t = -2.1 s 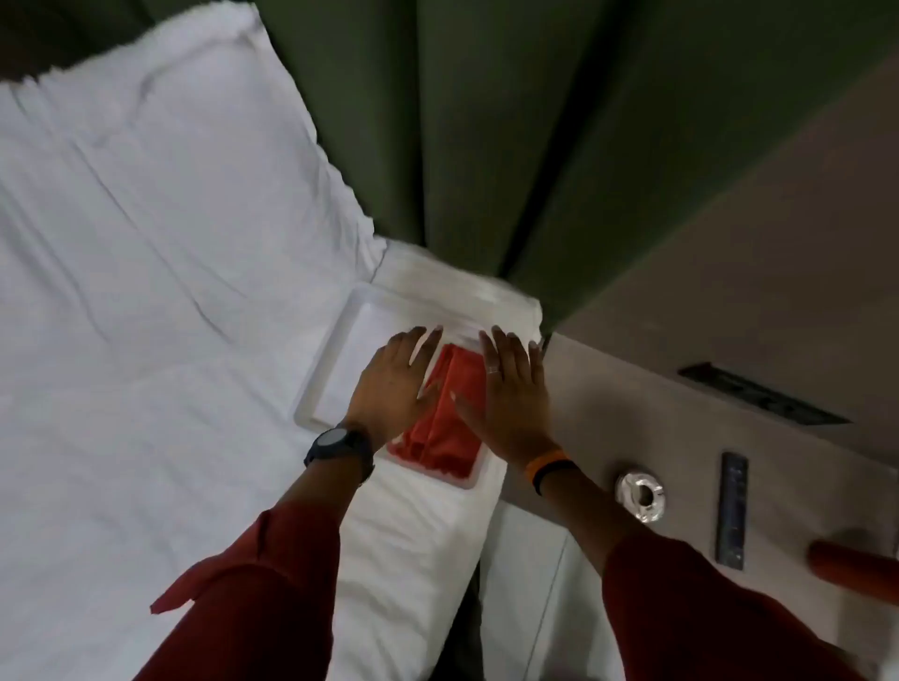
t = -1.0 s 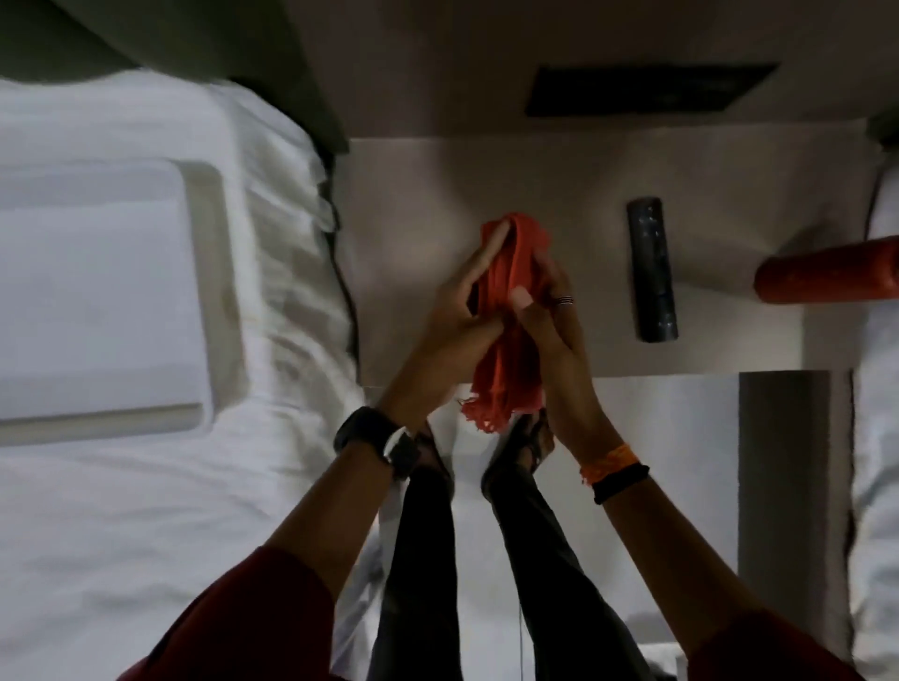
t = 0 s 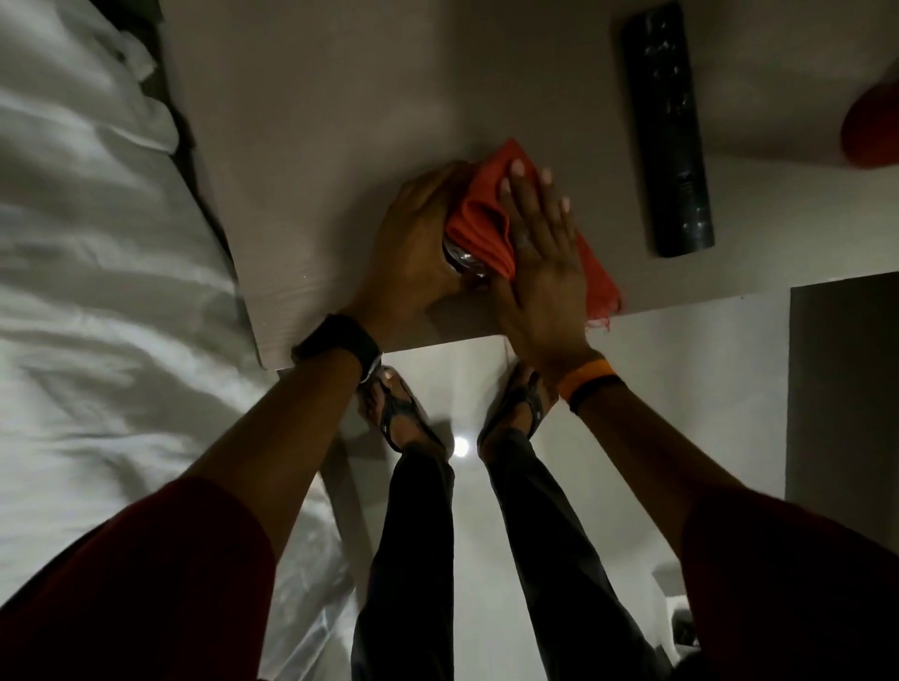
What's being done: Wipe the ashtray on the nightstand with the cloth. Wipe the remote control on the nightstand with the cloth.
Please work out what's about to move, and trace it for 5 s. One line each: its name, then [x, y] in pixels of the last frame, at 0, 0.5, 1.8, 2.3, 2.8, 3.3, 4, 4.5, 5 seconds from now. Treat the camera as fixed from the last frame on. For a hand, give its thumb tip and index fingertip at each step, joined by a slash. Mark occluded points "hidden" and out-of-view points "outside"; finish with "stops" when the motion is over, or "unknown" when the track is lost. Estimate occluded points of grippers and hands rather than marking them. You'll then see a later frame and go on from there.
red cloth: [517, 225] [553, 208] [537, 250] [542, 232] [523, 218] [519, 253] [796, 241] [754, 171] [738, 105]
round metal ashtray: [469, 250] [496, 223] [499, 205] [486, 220] [475, 209] [491, 211] [427, 179] stops
black remote control: [669, 131] [669, 131] [669, 131] [669, 131] [669, 131] [669, 131] [669, 131] [704, 92] [676, 203]
left hand: [494, 263]/[468, 177] [499, 278]/[468, 156] [522, 247]/[481, 166] [505, 274]/[470, 152] [518, 257]/[464, 157] [505, 262]/[451, 163] [599, 207]/[554, 145] [697, 99]/[724, 90] [680, 138]/[692, 142]
right hand: [489, 265]/[511, 208] [544, 252]/[546, 208] [528, 290]/[535, 236] [528, 261]/[532, 210] [514, 263]/[522, 205] [536, 289]/[525, 256] [827, 225]/[817, 194] [787, 130]/[753, 123] [734, 95]/[705, 95]

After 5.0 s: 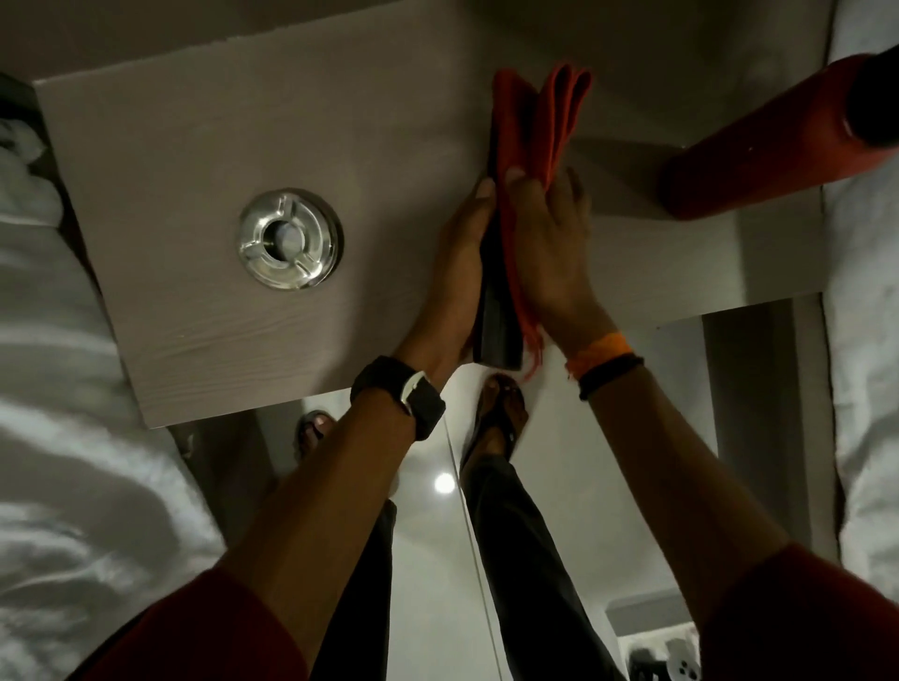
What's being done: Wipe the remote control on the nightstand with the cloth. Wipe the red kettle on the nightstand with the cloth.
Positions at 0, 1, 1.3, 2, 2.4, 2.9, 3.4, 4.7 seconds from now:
red cloth: [531, 175] [513, 222] [526, 219] [803, 314] [822, 53] [760, 57] [820, 71] [764, 73]
black remote control: [496, 260] [452, 213] [455, 215] [529, 214] stops
red bottle-shaped kettle with black lid: [789, 140] [789, 140] [789, 140] [789, 140] [739, 16] [665, 56] [717, 62] outside
left hand: [484, 205]/[512, 205] [461, 225]/[422, 173] [455, 214]/[427, 162] [846, 143]/[884, 9] [859, 8]/outside [733, 47]/outside outside outside
right hand: [518, 169]/[509, 167] [531, 193]/[510, 190] [550, 194]/[528, 193] [853, 317]/[861, 298] [844, 98]/[816, 83] [817, 61]/[780, 49] [855, 77]/[820, 55] [819, 62]/[807, 31]

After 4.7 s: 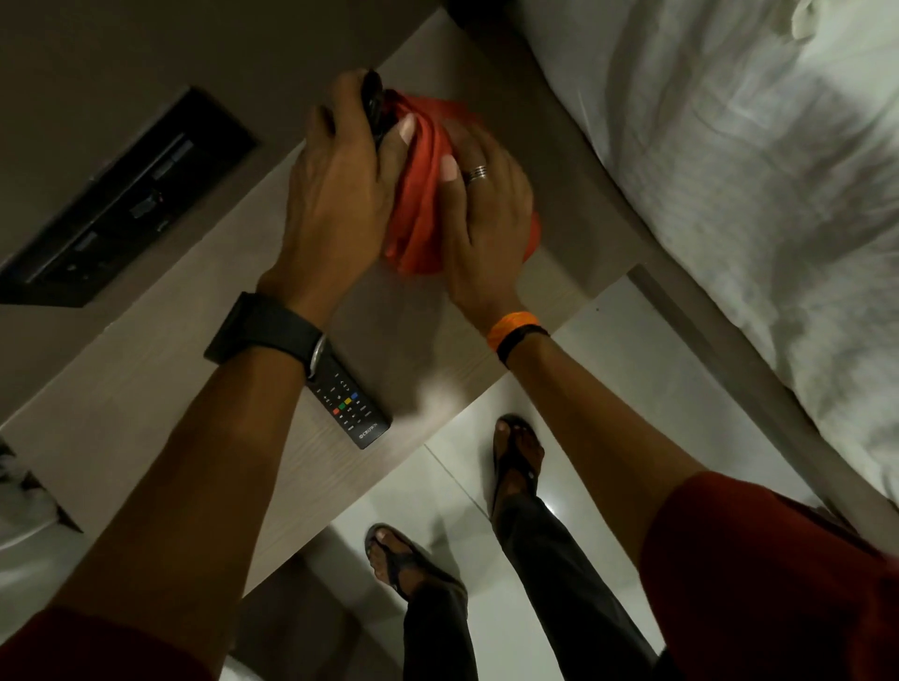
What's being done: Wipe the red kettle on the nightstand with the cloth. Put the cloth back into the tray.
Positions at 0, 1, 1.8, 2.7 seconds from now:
red cloth: [433, 183] [508, 280] [451, 373] outside
red bottle-shaped kettle with black lid: [389, 133] [418, 192] [402, 199] hidden
left hand: [407, 118]/[374, 78] [394, 208]/[436, 160] [374, 366]/[335, 324] outside
right hand: [453, 166]/[448, 136] [527, 335]/[497, 285] [492, 346]/[441, 361] outside

